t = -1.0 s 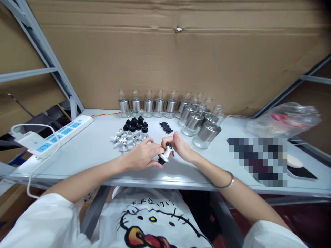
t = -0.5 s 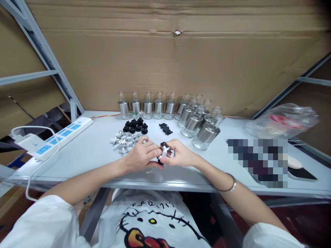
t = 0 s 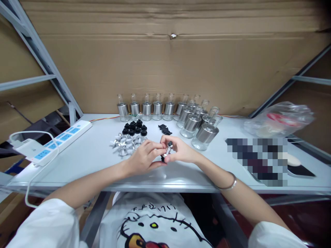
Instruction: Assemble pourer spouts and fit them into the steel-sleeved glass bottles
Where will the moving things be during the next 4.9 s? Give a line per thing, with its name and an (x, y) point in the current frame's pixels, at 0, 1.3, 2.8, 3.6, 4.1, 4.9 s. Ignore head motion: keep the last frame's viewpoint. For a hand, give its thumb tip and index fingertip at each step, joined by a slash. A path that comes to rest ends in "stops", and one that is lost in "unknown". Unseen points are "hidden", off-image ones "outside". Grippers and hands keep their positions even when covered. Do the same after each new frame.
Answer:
assembled pourer spout with black cap: (167, 152) (211, 113) (169, 122) (167, 129) (168, 130) (169, 126)
steel-sleeved glass bottle: (206, 134) (188, 155) (162, 154) (163, 157) (163, 156) (161, 158)
left hand: (165, 163)/(165, 152) (161, 177)/(162, 146) (168, 174)/(168, 156) stops
right hand: (161, 163)/(164, 149) (207, 112)/(209, 117) (169, 110)/(169, 117) (162, 124)/(166, 128) (165, 130)/(164, 126) (162, 146)/(164, 124)

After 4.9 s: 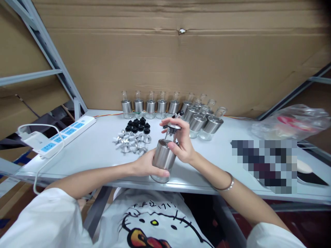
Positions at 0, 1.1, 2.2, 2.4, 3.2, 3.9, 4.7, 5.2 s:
assembled pourer spout with black cap: (174, 125) (175, 125) (227, 105) (229, 109) (226, 114) stops
steel-sleeved glass bottle: (164, 156) (164, 156) (206, 126) (209, 130) (209, 135) stops
silver metal spout: hidden hidden hidden hidden hidden hidden (146, 138) (155, 134)
left hand: (171, 175)/(170, 157) (172, 174)/(168, 162) (169, 190)/(178, 172) (169, 190)/(177, 172) (170, 189)/(178, 173) (168, 182)/(174, 172) (149, 141)/(151, 132) (156, 143)/(158, 131)
right hand: (166, 145)/(169, 123) (172, 130)/(173, 125) (214, 107)/(237, 90) (218, 109)/(229, 96) (219, 109)/(229, 102) (152, 153)/(156, 160) (155, 157)/(155, 159) (161, 137)/(162, 143)

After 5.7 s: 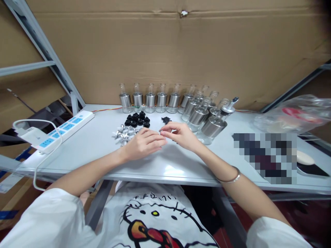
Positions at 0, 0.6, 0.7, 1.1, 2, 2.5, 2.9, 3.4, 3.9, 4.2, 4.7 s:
silver metal spout: (160, 134) (162, 135) (161, 134) (164, 139) (165, 141) stops
small black spout insert: hidden hidden hidden hidden hidden (180, 139) (181, 138) (173, 128) (171, 136) (170, 137) hidden
left hand: (161, 147)/(167, 144) (163, 150)/(164, 139) (163, 149)/(165, 140) (163, 152)/(168, 141) (165, 153)/(169, 144) (166, 153)/(169, 145) stops
right hand: (161, 132)/(160, 134) (164, 131)/(158, 131) (163, 133)/(160, 131) (164, 134)/(162, 133) (179, 130)/(177, 132) (183, 141)/(183, 141) (185, 139)/(185, 140) (175, 131)/(174, 131) (170, 138)/(173, 136) (170, 141)/(172, 136) (169, 136)/(175, 141)

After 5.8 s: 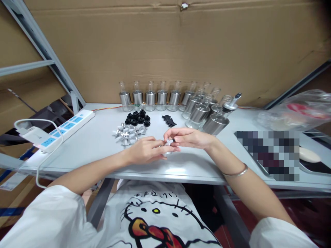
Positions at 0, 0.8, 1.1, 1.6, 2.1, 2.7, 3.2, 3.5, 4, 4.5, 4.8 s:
silver metal spout: (168, 143) (166, 139) (167, 139) (165, 138) (164, 134) (166, 133) (178, 126) (171, 129) (172, 128) (168, 132) (168, 133)
black ribbed stopper: hidden hidden hidden hidden hidden (135, 108) (159, 140) (157, 134) (159, 128) (158, 133) (158, 133)
left hand: (167, 157)/(175, 149) (165, 152)/(170, 143) (165, 153)/(170, 145) (153, 131)/(159, 124) (134, 112)/(138, 112) (134, 105)/(134, 107) (152, 138)/(153, 137) (151, 133)/(150, 135) (154, 127)/(153, 129) (152, 131)/(152, 133) (154, 131)/(153, 133)
right hand: (175, 140)/(166, 141) (166, 128)/(175, 139) (166, 130)/(174, 141) (164, 132)/(167, 141) (166, 130)/(164, 136) (168, 127)/(167, 133) (180, 119)/(180, 124) (172, 132)/(176, 126) (171, 134)/(177, 128) (169, 140)/(173, 132) (169, 139)/(173, 133)

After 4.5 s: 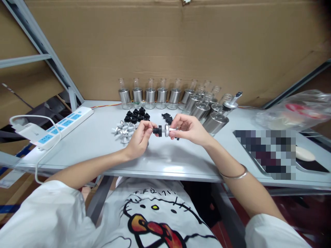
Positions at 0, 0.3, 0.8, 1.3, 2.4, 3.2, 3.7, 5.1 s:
silver metal spout: (168, 130) (168, 131) (167, 129) (165, 127) (165, 130) (161, 132) (163, 136) (164, 127)
left hand: (153, 129)/(152, 131) (154, 129)/(153, 131) (155, 130)/(152, 127) (159, 133)/(154, 125) (158, 136)/(159, 131) (159, 130)/(157, 131) (158, 140)/(160, 137) (156, 132)/(159, 129)
right hand: (169, 138)/(173, 130) (169, 137)/(173, 131) (167, 134)/(172, 128) (166, 132)/(167, 129) (165, 132)/(169, 135) (163, 135)/(163, 134) (162, 136)/(166, 142) (165, 127)/(162, 129)

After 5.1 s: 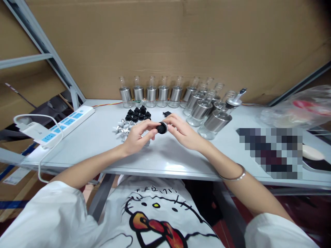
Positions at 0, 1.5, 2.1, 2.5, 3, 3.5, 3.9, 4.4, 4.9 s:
silver metal spout: (165, 125) hidden hidden (162, 126) (161, 132) (161, 139) (160, 141) (161, 146) (161, 145)
black ribbed stopper: (162, 128) (158, 136) (160, 128) (161, 130) (161, 130) (160, 131) (160, 134) (161, 141) (160, 141)
left hand: (157, 131)/(160, 127) (155, 135)/(157, 134) (161, 135)/(159, 126) (162, 136)/(159, 128) (163, 135)/(159, 128) (163, 136)/(158, 130) (163, 139)/(157, 132) (161, 148)/(159, 140) (159, 147)/(157, 140)
right hand: (166, 126)/(163, 127) (162, 139)/(159, 135) (165, 131)/(160, 125) (164, 133)/(159, 126) (163, 134)/(163, 128) (162, 137)/(163, 129) (162, 140)/(163, 131) (164, 147)/(165, 139) (163, 147)/(167, 139)

